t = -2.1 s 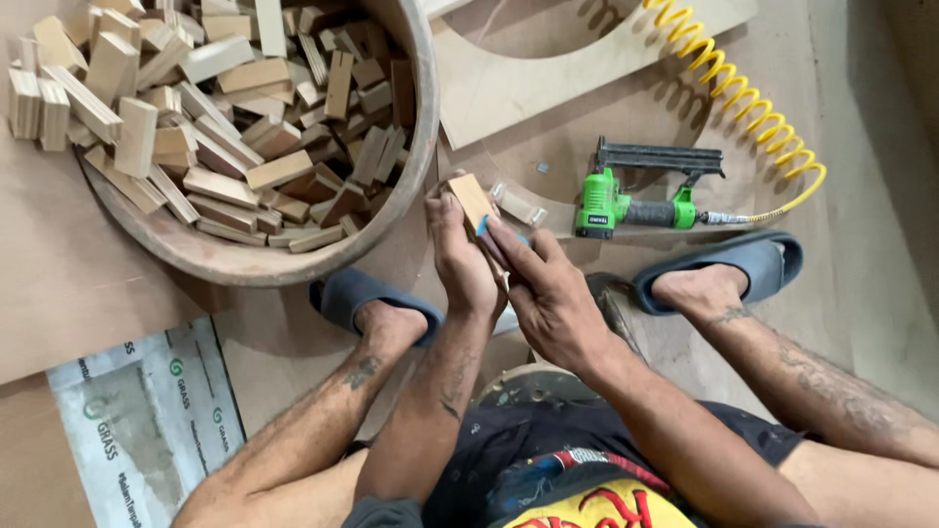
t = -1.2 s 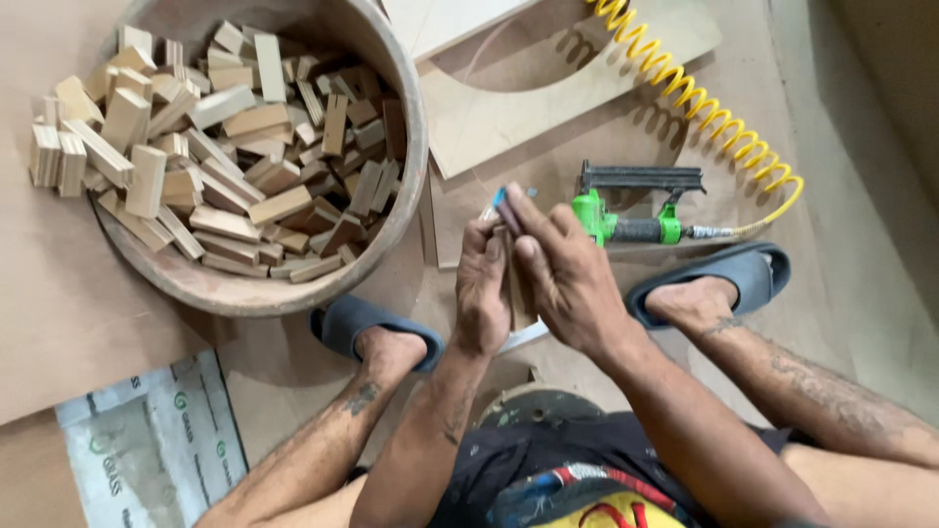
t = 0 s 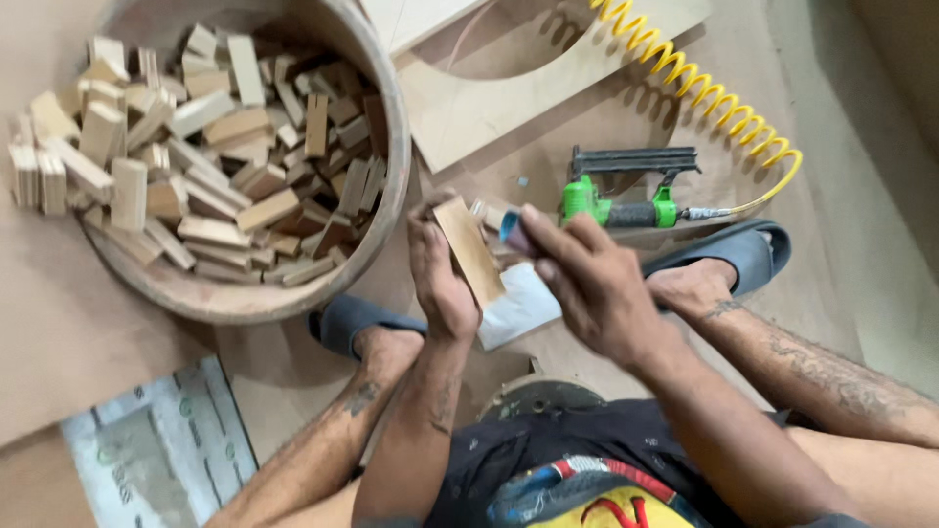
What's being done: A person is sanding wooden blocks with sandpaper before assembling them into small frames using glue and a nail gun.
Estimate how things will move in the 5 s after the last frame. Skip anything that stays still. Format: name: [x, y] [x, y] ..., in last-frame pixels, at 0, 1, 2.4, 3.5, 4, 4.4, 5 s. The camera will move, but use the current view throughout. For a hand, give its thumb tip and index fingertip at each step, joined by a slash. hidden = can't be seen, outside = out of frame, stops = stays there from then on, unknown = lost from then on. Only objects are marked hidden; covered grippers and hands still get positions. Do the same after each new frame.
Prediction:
light wooden block: [468, 251] [458, 244] [482, 241] [501, 232] stops
small wooden frame assembly: [489, 219] [489, 219] [503, 237] [521, 238] [523, 239] [519, 230] [517, 228]
folded sandpaper: [515, 232] hidden hidden [672, 271] stops
left hand: [421, 236]/[438, 203] [427, 231]/[428, 208] [487, 265]/[488, 234] [492, 254]/[496, 229] [499, 253]/[499, 228] stops
right hand: [544, 273]/[522, 221] [553, 312]/[551, 282] [499, 251]/[494, 221] [500, 256]/[503, 219] [499, 253]/[502, 215] [504, 253]/[509, 220] [502, 243]/[506, 230]

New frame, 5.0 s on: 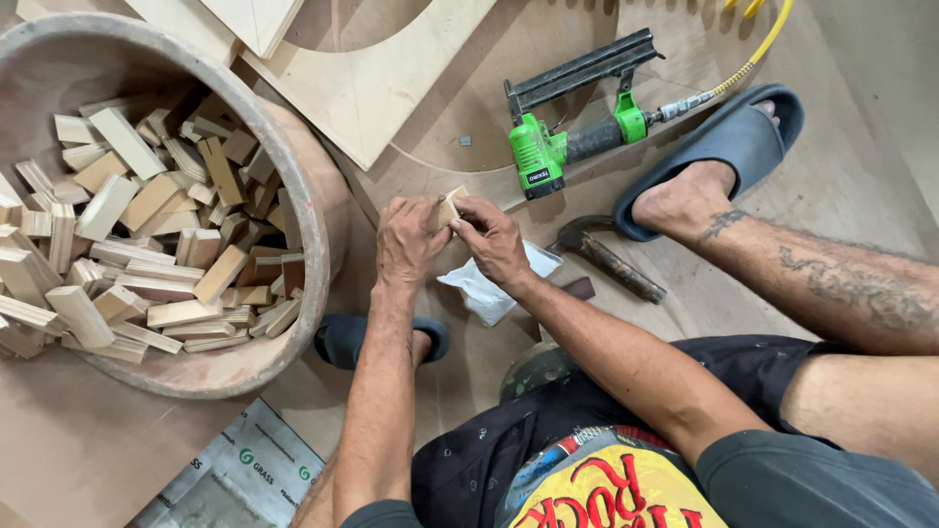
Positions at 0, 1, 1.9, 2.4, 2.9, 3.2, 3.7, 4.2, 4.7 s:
green pneumatic nail gun: [575, 131] [575, 131] [575, 131] [575, 131] [575, 131] [575, 131] [571, 130] [492, 161] [484, 169]
left hand: [458, 231]/[446, 206] [453, 231]/[444, 207] [454, 231]/[445, 206] [450, 234]/[444, 207] [453, 233]/[446, 204] [456, 226]/[445, 197] [468, 238]/[450, 172] [452, 217]/[454, 170] [450, 219]/[458, 168]
right hand: [449, 222]/[451, 205] [448, 223]/[449, 203] [445, 227]/[451, 202] [446, 227]/[451, 201] [454, 234]/[455, 214] [524, 191]/[530, 138] [589, 164]/[554, 118] [524, 199]/[543, 186] [518, 201]/[529, 183]

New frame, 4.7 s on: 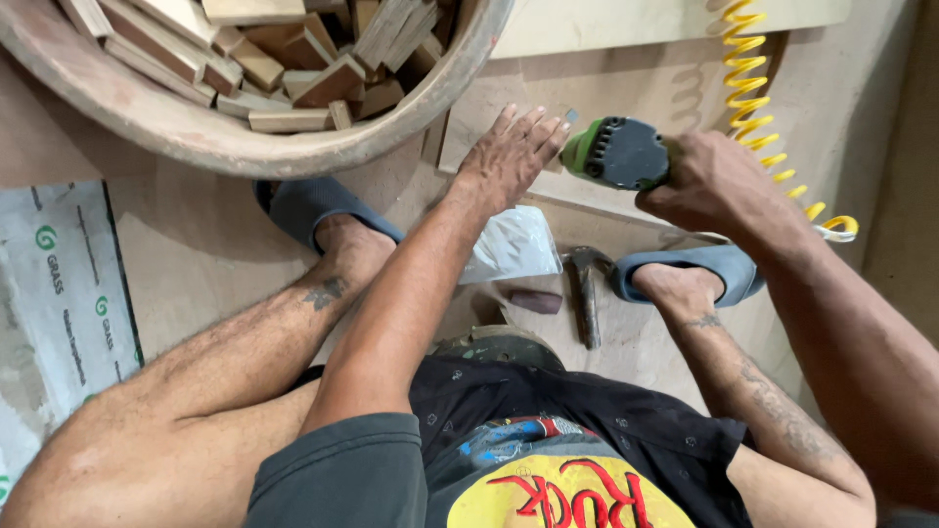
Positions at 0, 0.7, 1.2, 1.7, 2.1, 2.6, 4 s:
light wooden block: hidden hidden [558, 132] [672, 223] [688, 243] [686, 248] [553, 159]
small wooden frame assembly: hidden hidden [539, 177] [623, 220] [643, 254] [646, 253] [558, 174]
green pneumatic nail gun: [622, 154] [664, 168] [657, 220] [701, 207] stops
left hand: [520, 167]/[571, 131] [535, 189]/[572, 131] [554, 148]/[536, 130] [623, 269]/[652, 175] [628, 267]/[640, 204] [642, 275]/[654, 214] [542, 179]/[561, 151]
right hand: [655, 204]/[670, 196] [691, 219]/[676, 169] [608, 235]/[632, 181] [639, 254]/[667, 206] [683, 281]/[702, 238] [675, 284]/[695, 242] [551, 183]/[556, 151]

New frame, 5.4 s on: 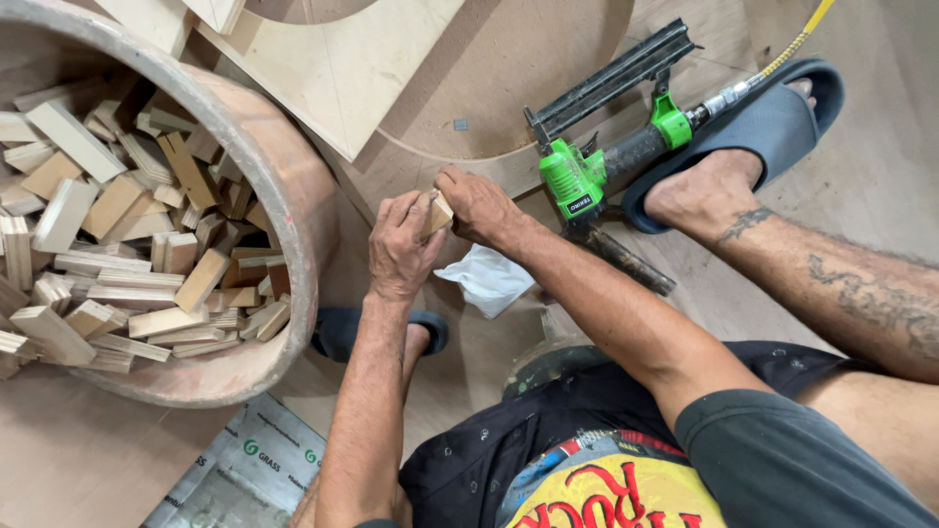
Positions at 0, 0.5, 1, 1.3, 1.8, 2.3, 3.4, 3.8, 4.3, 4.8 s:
light wooden block: [437, 214] [436, 213] [437, 212] [441, 210] [443, 205] [441, 209] [442, 207] [449, 199] [454, 198] hidden
small wooden frame assembly: [442, 208] [440, 206] [441, 205] [444, 203] [448, 194] [442, 198] [439, 196] [445, 189] [448, 189] hidden
green pneumatic nail gun: [605, 151] [605, 151] [605, 151] [605, 151] [605, 151] [605, 151] [605, 151] [605, 151] [577, 150] [485, 221]
left hand: [448, 231]/[433, 203] [446, 233]/[430, 204] [447, 234]/[434, 202] [450, 232]/[437, 199] [454, 229]/[431, 204] [454, 231]/[435, 204] [457, 232]/[433, 203] [462, 235]/[436, 204] [467, 223]/[448, 198] [453, 200]/[453, 192]
right hand: [455, 222]/[438, 198] [453, 219]/[439, 197] [455, 220]/[437, 196] [458, 216]/[436, 191] [455, 208]/[441, 175] [450, 217]/[441, 195] [430, 221]/[440, 193] [509, 205]/[493, 174] [648, 206]/[590, 137] [578, 222]/[587, 205]

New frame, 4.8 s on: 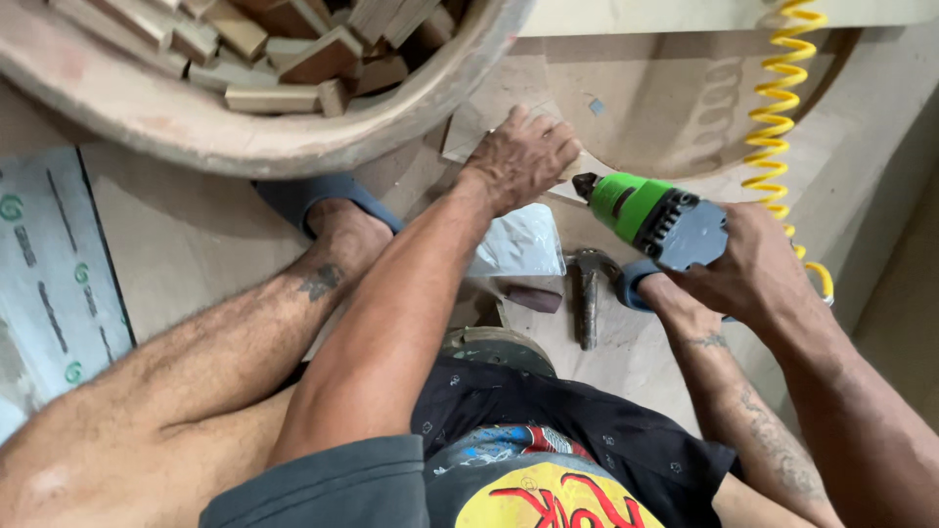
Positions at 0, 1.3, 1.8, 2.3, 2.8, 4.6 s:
light wooden block: hidden [576, 165] [567, 150] [673, 221] [697, 253] hidden
small wooden frame assembly: hidden hidden hidden [625, 290] [661, 301] hidden
green pneumatic nail gun: [657, 220] [685, 194] [690, 192] [677, 200] stops
left hand: [559, 162]/[566, 156] [567, 160]/[568, 156] [562, 180]/[562, 150] [618, 243]/[640, 199] [620, 275]/[629, 212] unknown
right hand: [680, 274]/[705, 269] [689, 242]/[708, 233] [673, 224]/[687, 166] [672, 266]/[688, 222] [699, 308]/[758, 270] unknown

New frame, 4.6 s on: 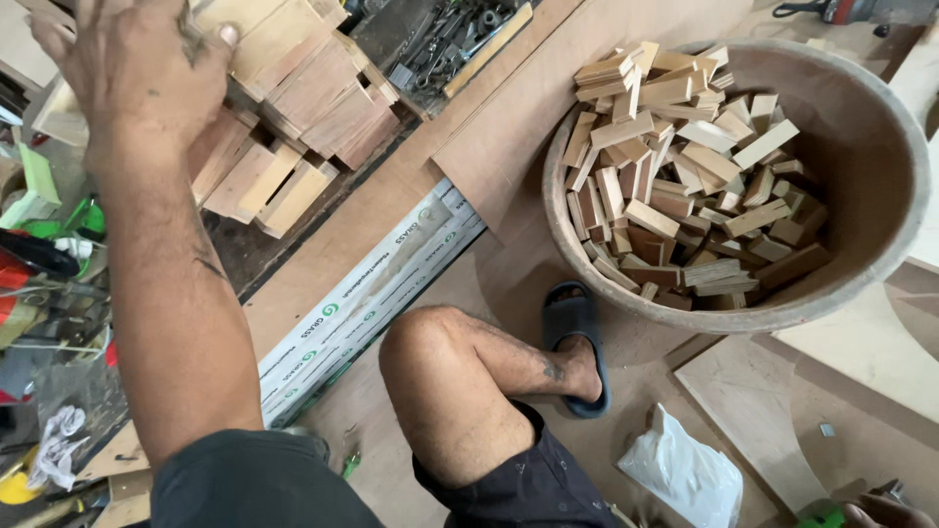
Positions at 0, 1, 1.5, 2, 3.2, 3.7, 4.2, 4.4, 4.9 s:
light wooden block: [651, 220] [651, 220] [651, 220] [651, 220] [708, 268] [731, 291] [735, 311] [740, 317] [768, 386]
left hand: [222, 47]/[201, 8] [621, 281]/[626, 260] [672, 305]/[645, 298] [666, 305]/[642, 300] [707, 284]/[722, 239] [739, 292]/[724, 261] [762, 323]/[720, 285] [759, 318]/[718, 288] [766, 369]/[753, 371]

